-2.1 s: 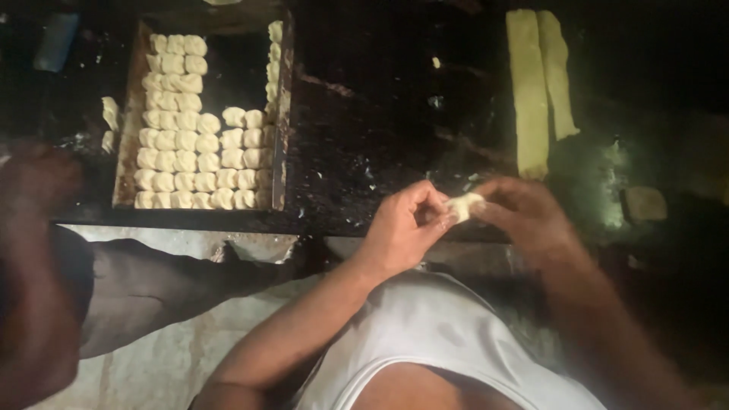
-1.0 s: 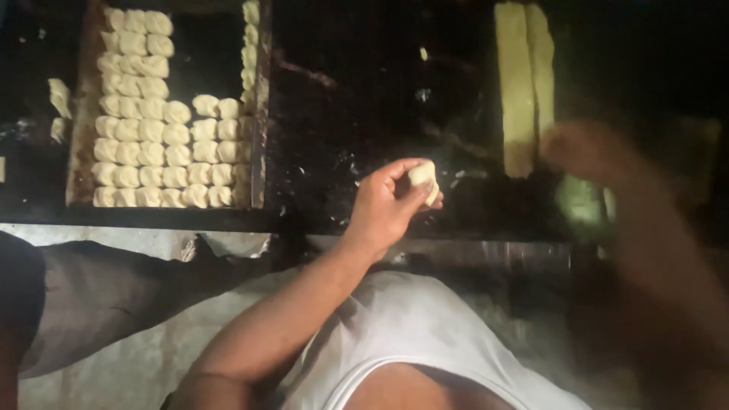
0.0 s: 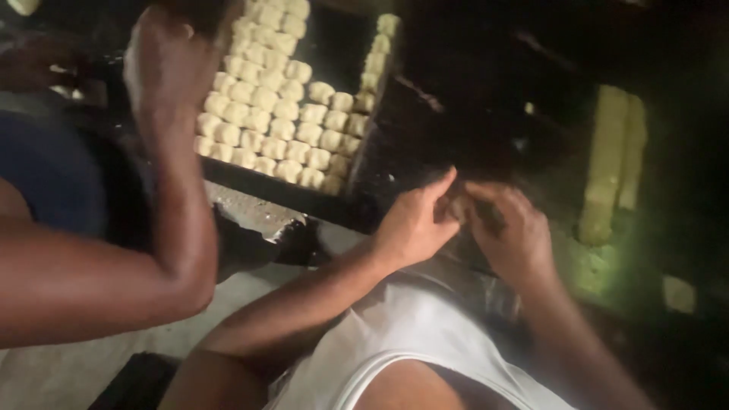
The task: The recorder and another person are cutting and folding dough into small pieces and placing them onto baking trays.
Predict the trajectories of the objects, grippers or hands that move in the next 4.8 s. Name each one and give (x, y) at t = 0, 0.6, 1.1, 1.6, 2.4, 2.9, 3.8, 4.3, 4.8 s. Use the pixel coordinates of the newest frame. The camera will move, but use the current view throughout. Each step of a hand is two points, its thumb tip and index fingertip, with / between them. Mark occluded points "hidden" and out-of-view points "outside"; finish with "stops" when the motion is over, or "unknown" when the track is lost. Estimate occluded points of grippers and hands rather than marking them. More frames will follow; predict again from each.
small folded dough piece: (458, 208) (463, 209) (380, 85) (373, 71) stops
small dough piece: (679, 295) (679, 295) (679, 295) (679, 295) (592, 286) (521, 240) (521, 231) (499, 221) (476, 204)
left hand: (456, 218)/(453, 169) (342, 183)/(338, 154) (330, 181)/(329, 162) (340, 181)/(341, 167) (499, 246)/(509, 227) (513, 228)/(528, 235) (520, 250)/(525, 235) (493, 230)/(499, 214) (471, 215)/(480, 203)
right hand: (471, 206)/(470, 179) (465, 215)/(479, 196) (405, 94)/(395, 75) (401, 95)/(402, 88) (604, 290)/(617, 276) (510, 255)/(531, 233) (540, 242)/(526, 237) (595, 191)/(596, 186) (484, 236)/(493, 219)

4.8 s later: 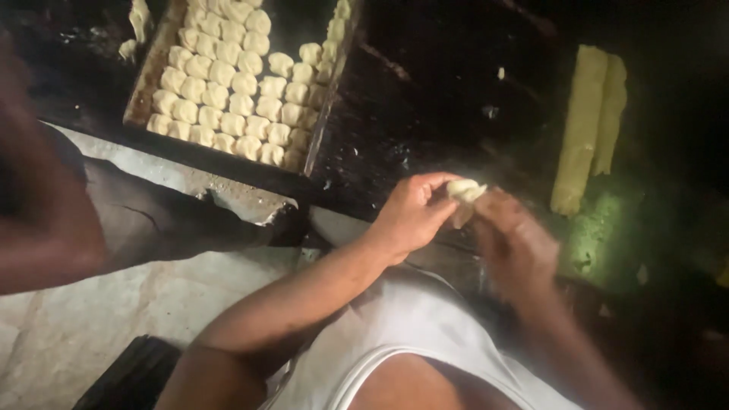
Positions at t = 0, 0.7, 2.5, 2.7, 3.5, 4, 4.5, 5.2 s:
small dough piece: (465, 191) (411, 185) hidden hidden (318, 20) stops
wide dough strip: (580, 130) (580, 130) (580, 130) (580, 130) (580, 130) (581, 120) (576, 168) (569, 186)
left hand: (460, 203)/(471, 190) (413, 187)/(398, 132) (349, 181)/(354, 168) (323, 161)/(330, 156) (437, 181)/(446, 170) (464, 187)/(465, 177) (527, 177)/(543, 144) (499, 186)/(512, 172)
right hand: (474, 225)/(482, 206) (441, 195)/(440, 175) unknown

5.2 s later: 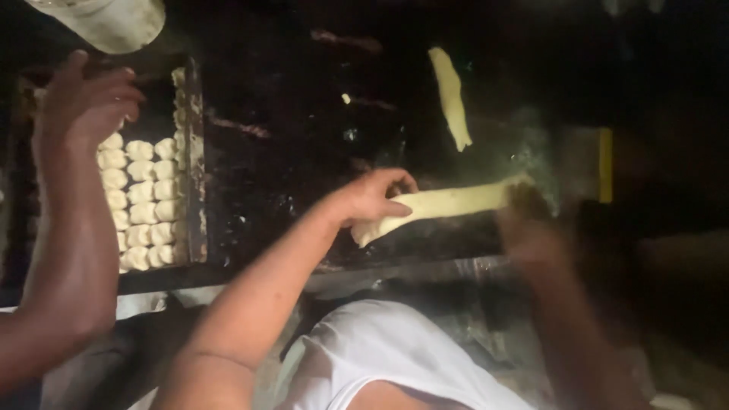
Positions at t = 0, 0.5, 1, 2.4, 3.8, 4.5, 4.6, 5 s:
wide dough strip: (447, 203) (437, 204) (472, 199) (455, 191) (420, 206) (444, 198) (442, 195) (436, 188)
yellow-handled dough scraper: (592, 165) (592, 165) (592, 165) (592, 165) hidden (334, 175) (338, 177) (416, 161)
left hand: (403, 211)/(409, 191) (405, 210)/(409, 187) (419, 203)/(423, 180) (339, 202)/(343, 194) (291, 265)/(279, 241) (319, 264)/(298, 234) (319, 260)/(301, 236) (312, 252)/(294, 223)
right hand: (511, 206)/(521, 177) (461, 208)/(467, 189) (439, 224)/(444, 198) (333, 244)/(339, 208) (524, 191)/(539, 174) (359, 191)/(378, 148) (365, 192)/(379, 155) (426, 177)/(449, 148)

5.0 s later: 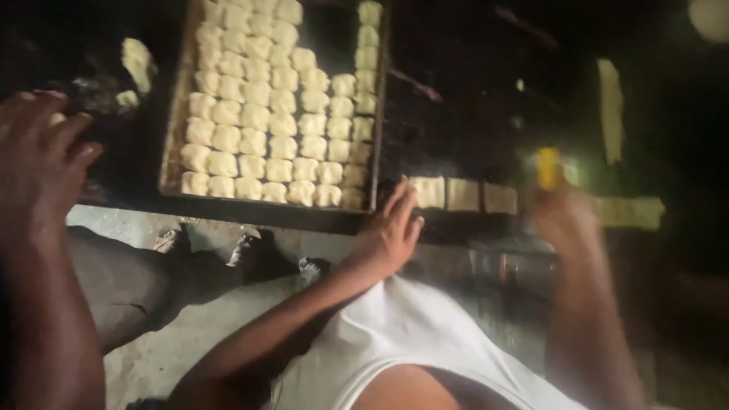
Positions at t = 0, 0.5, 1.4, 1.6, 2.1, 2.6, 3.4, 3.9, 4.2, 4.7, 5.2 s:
yellow-handled dough scraper: (544, 169) (611, 179) hidden hidden hidden hidden hidden hidden hidden hidden hidden
cut dough square: (427, 191) (427, 191) (426, 189) (457, 190) (472, 207) (455, 211) (488, 200) (466, 198) (472, 201) (470, 196) (443, 194)
left hand: (418, 222)/(410, 190) (413, 208)/(409, 181) (418, 187)/(424, 166) (468, 191)/(472, 172) (466, 211)/(469, 208) (447, 191)/(458, 194) (485, 204)/(496, 194) (475, 204)/(472, 189) (478, 206)/(477, 189) (464, 207)/(474, 188) (434, 206)/(425, 193)
right hand: (544, 186)/(567, 167) (604, 194)/(626, 184) (683, 217)/(721, 206) (601, 223)/(605, 193) (480, 232)/(485, 217) (453, 230)/(465, 206) (510, 214)/(511, 208) (592, 190)/(587, 185) (588, 169)/(587, 170) (481, 222)/(491, 206) (450, 189)/(447, 172)

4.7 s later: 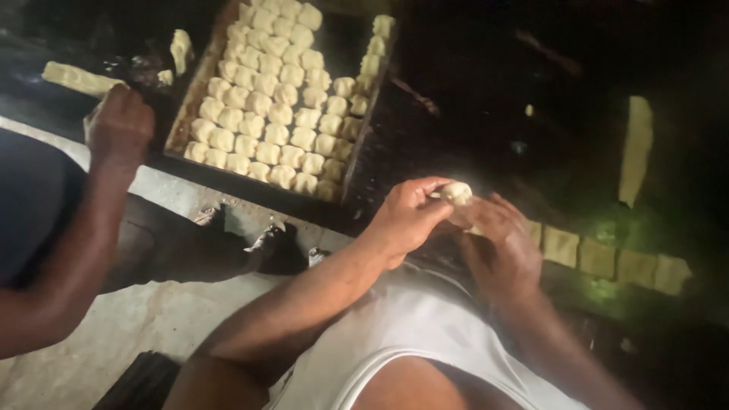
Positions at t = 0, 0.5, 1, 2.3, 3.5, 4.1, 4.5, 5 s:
cut dough square: (457, 195) (430, 190) (368, 57) stops
cut dough square: (465, 207) (465, 207) (465, 207) (465, 207) (464, 213) (484, 207) (468, 196) (444, 195)
left hand: (450, 206)/(465, 189) (422, 201)/(418, 189) (343, 160)/(338, 129) (288, 154)/(287, 143) (455, 198)/(461, 197) (477, 223)/(485, 186) (467, 202)/(476, 184) (445, 203)/(450, 185)
right hand: (467, 224)/(474, 207) (437, 186)/(434, 167) (444, 155)/(447, 148) (449, 68)/(457, 61) (455, 233)/(470, 208) (492, 211)/(497, 198) (489, 229)/(495, 211) (614, 195)/(615, 191)

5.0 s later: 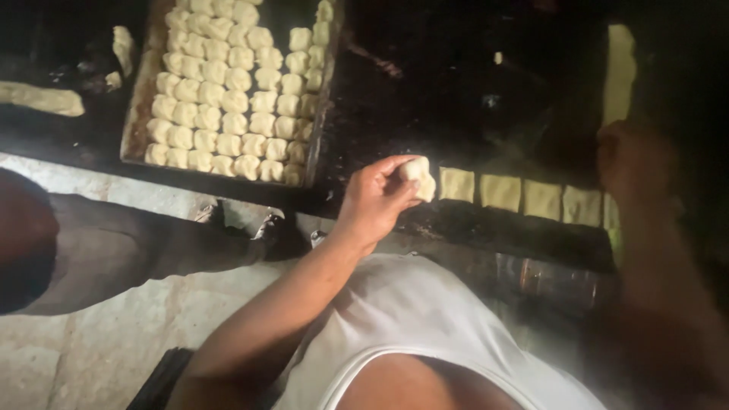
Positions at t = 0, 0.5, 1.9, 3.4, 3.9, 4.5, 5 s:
cut dough square: (417, 175) (410, 169) (406, 135) (324, 11) stops
cut dough square: (455, 187) (455, 187) (455, 187) (514, 195) (457, 188) (433, 178) (430, 179)
left hand: (417, 185)/(421, 164) (415, 184)/(416, 159) (283, 171)/(280, 150) (358, 174)/(359, 159) (456, 189)/(459, 178) (435, 183)/(443, 167) (432, 181)/(440, 177)
right hand: (606, 145)/(607, 139) (450, 195)/(456, 174) (412, 138)/(413, 119) (558, 205)/(530, 196) (533, 169)/(531, 157) (502, 193)/(495, 184) (443, 177)/(448, 164)

